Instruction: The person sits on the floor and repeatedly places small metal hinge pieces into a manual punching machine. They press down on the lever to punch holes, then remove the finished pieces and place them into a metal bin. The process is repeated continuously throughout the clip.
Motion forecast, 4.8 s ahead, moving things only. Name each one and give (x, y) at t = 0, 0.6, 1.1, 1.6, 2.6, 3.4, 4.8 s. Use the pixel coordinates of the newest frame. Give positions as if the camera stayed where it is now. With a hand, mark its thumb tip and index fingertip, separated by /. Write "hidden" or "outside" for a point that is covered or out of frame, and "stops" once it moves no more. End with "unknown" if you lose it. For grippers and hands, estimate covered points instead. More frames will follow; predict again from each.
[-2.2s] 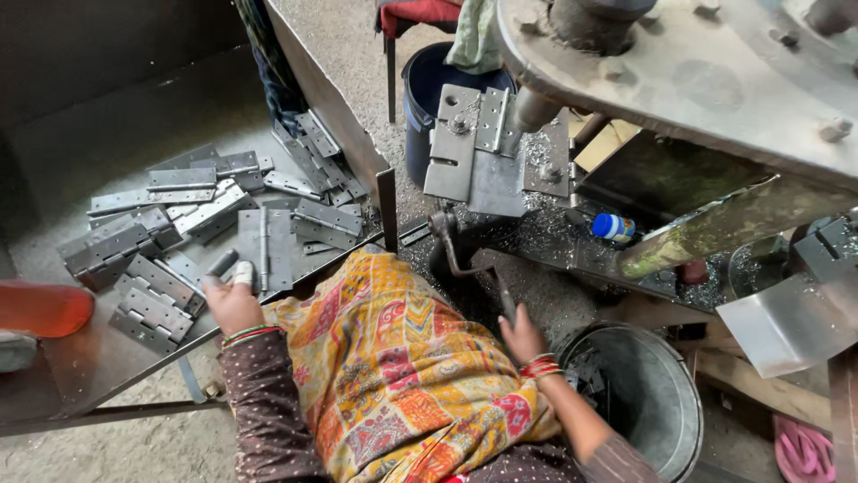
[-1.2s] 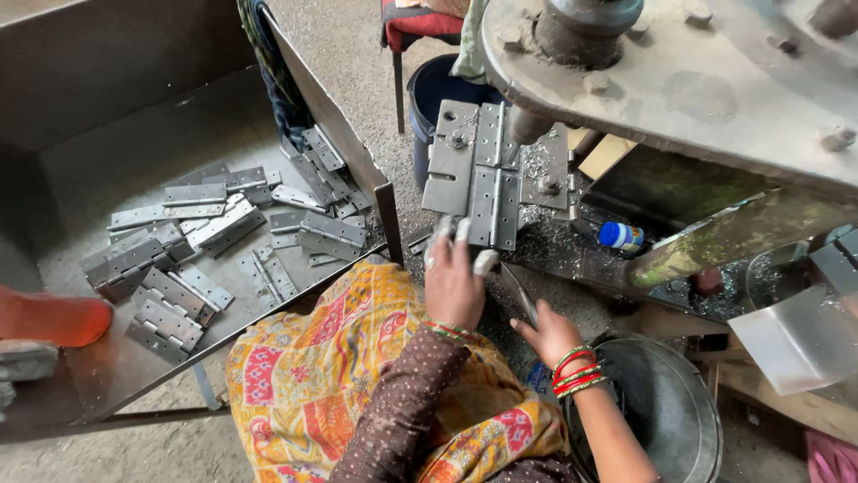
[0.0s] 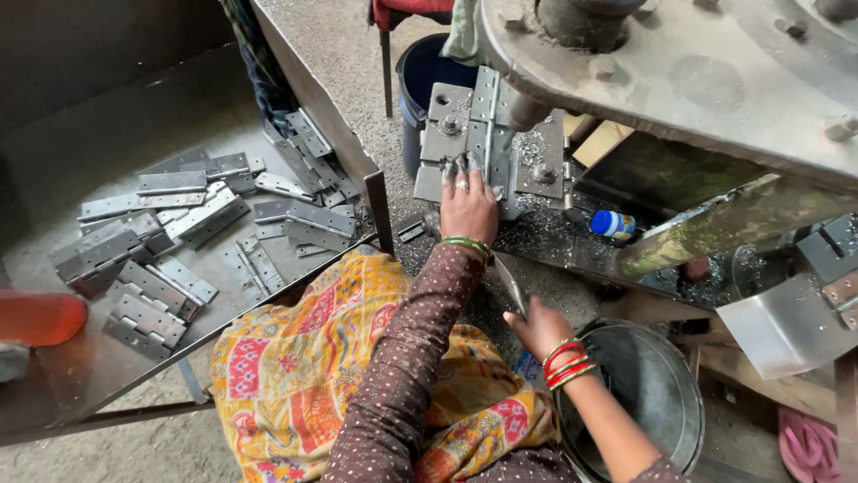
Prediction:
steel butt hinge: (488, 157) (489, 156) (492, 158) (497, 138) (493, 177) (468, 151) (491, 177)
left hand: (485, 198)/(479, 185) (484, 202)/(480, 189) (484, 199)/(481, 190) (487, 190)/(485, 182) (485, 229)/(485, 207) (468, 179)/(458, 177) (488, 213)/(478, 204)

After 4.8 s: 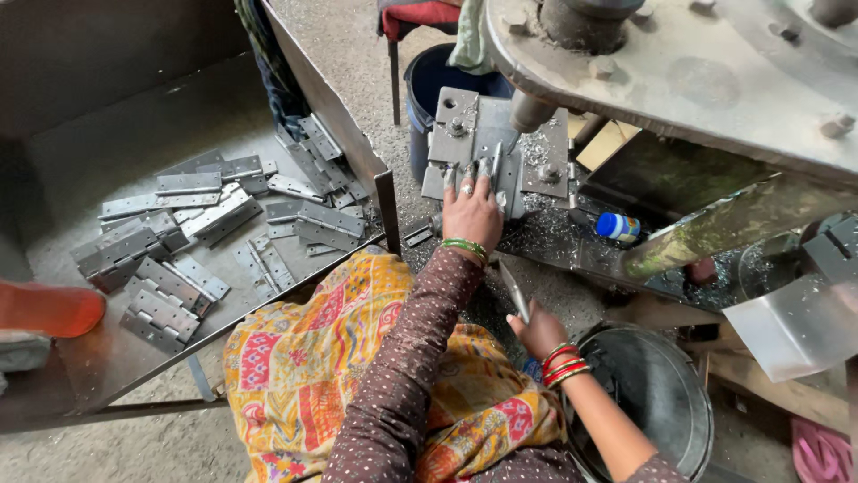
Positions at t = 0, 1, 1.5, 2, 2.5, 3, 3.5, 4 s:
steel butt hinge: (496, 172) (498, 152) (498, 138) (501, 135) (504, 133) (499, 118) stops
steel butt hinge: (265, 267) (265, 267) (265, 267) (265, 267) (265, 267) (265, 267) (265, 267) (277, 251)
bent metal lever handle: (515, 293) (507, 297) (511, 299) (517, 286) (520, 293) (510, 297) (525, 278) (535, 273)
left hand: (493, 206)/(483, 197) (492, 187)/(488, 183) (495, 176)/(492, 173) (499, 176)/(495, 173) (494, 185)/(495, 184) (490, 168)/(490, 169) (304, 241)/(285, 221) (263, 231)/(250, 226)
right hand: (511, 315)/(526, 313) (502, 314)/(517, 309) (508, 317)/(519, 319) (513, 312)/(530, 314) (516, 317)/(532, 321) (503, 312)/(515, 310) (516, 303)/(533, 308) (527, 304)/(541, 309)

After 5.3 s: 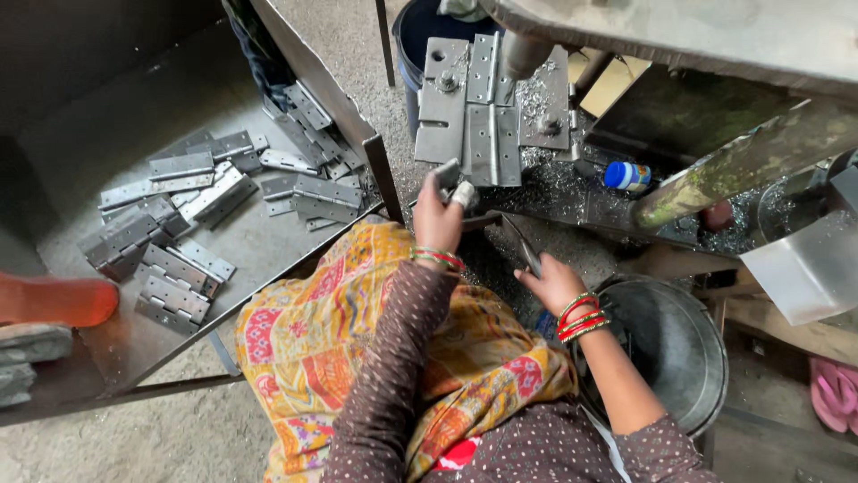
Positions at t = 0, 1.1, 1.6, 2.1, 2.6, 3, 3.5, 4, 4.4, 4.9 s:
steel butt hinge: (492, 145) (491, 127) (487, 130) (485, 102) (487, 108) (489, 105) (494, 90) (494, 70) (489, 75) (528, 181)
bent metal lever handle: (524, 250) (520, 245) (514, 260) (516, 252) (510, 262) (520, 254) (511, 264) (515, 263) (519, 253) (526, 250)
left hand: (461, 188)/(446, 170) (483, 170)/(477, 157) (481, 167)/(478, 158) (482, 149)/(479, 144) (485, 148)/(481, 140) (483, 150)/(481, 143) (483, 141)/(481, 134) (483, 115)/(482, 112) (479, 126)/(478, 126) (508, 196)/(508, 188)
right hand: (516, 273)/(539, 273) (519, 277)/(539, 277) (510, 278)/(522, 270) (508, 277)/(521, 277) (507, 276)/(522, 275) (516, 282)/(531, 289) (506, 282)/(520, 279) (508, 282)/(523, 283) (515, 279)/(535, 281) (521, 265)/(538, 255)

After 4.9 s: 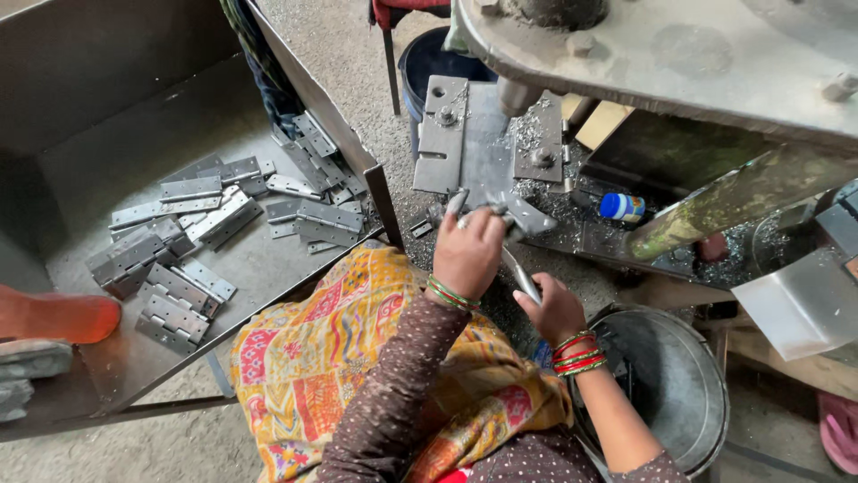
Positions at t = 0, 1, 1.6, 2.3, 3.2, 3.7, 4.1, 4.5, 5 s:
steel butt hinge: (516, 215) (486, 168) (487, 163) (481, 147) (486, 114) (496, 109) stops
steel butt hinge: (172, 323) (172, 323) (172, 323) (172, 323) (172, 323) (172, 323) (172, 323) (179, 319) (177, 305)
bent metal lever handle: (521, 276) (520, 275) (507, 287) (504, 293) (519, 279) (517, 281) (543, 275) (545, 266) (531, 270)
left hand: (500, 226)/(500, 219) (491, 207)/(485, 187) (480, 198)/(475, 187) (477, 188)/(474, 182) (478, 162)/(478, 157) (460, 190)/(458, 169) (224, 295)/(174, 304) (211, 316)/(198, 319) (178, 322)/(156, 322)
right hand: (517, 291)/(534, 282) (512, 296)/(529, 282) (504, 306)/(521, 300) (501, 311)/(513, 307) (515, 309)/(532, 309) (508, 300)/(524, 298) (534, 303)/(548, 304) (537, 294)/(550, 294) (523, 299)/(536, 302)

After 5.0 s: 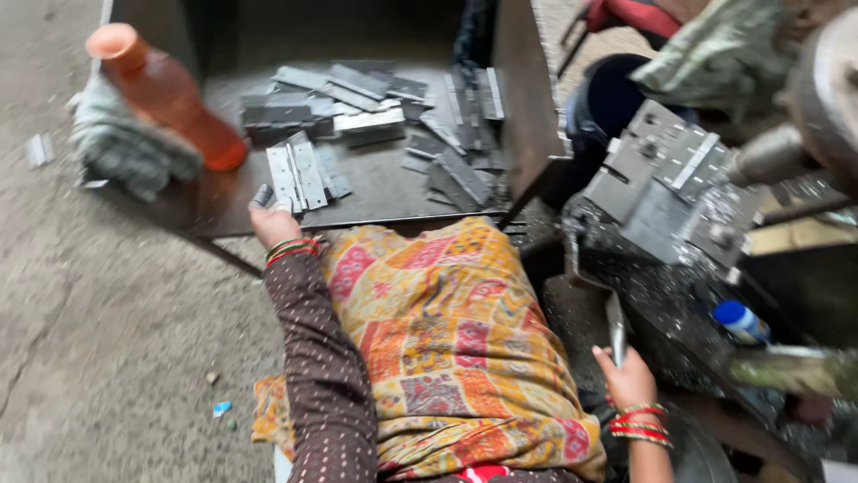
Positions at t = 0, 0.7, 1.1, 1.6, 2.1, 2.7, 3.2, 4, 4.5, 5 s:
steel butt hinge: (694, 161) (694, 161) (694, 161) (694, 161) (701, 152) (699, 154) (700, 141) hidden hidden hidden
steel butt hinge: (295, 176) (555, 160) (647, 221) (677, 231) (686, 218) (684, 220) (687, 202) (689, 201) (697, 185) (712, 173)
bent metal lever handle: (617, 329) (613, 330) (611, 334) (615, 329) (591, 334) (579, 334) (593, 333) (579, 333) (583, 334) (602, 327)
left hand: (283, 190)/(265, 179) (509, 165)/(506, 152) (600, 227)/(590, 197) (635, 276)/(630, 246) (648, 249)/(642, 226) (641, 244)/(635, 229) (643, 233)/(638, 223) (648, 226)/(642, 215) (655, 219)/(651, 209) (653, 212)/(648, 209)
right hand: (595, 350)/(603, 359) (592, 350)/(600, 358) (592, 354)/(607, 362) (597, 346)/(612, 356) (580, 348)/(587, 354) (567, 349)/(577, 356) (579, 355)/(590, 363) (562, 345)/(573, 353) (573, 353)/(585, 362) (583, 358)/(596, 370)

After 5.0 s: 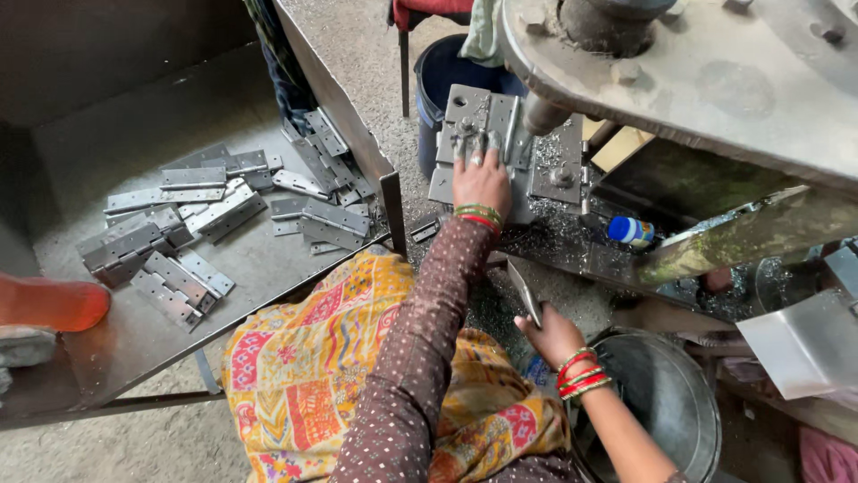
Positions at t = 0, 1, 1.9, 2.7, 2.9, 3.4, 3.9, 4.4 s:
steel butt hinge: (511, 131) (519, 230) (500, 200) (502, 185) (501, 187) (499, 187) (502, 185) (502, 177)
bent metal lever handle: (524, 291) (531, 297) (527, 297) (524, 298) (522, 301) (515, 307) stops
left hand: (498, 179)/(496, 177) (511, 258)/(513, 241) (517, 240)/(489, 212) (497, 202)/(493, 187) (495, 213)/(489, 200) (496, 211)/(492, 200) (496, 211)/(492, 200) (493, 204)/(488, 195)
right hand: (521, 327)/(538, 331) (522, 321)/(541, 320) (516, 323)/(532, 325) (515, 326)/(531, 327) (514, 326)/(529, 328) (509, 327)/(523, 328) stops

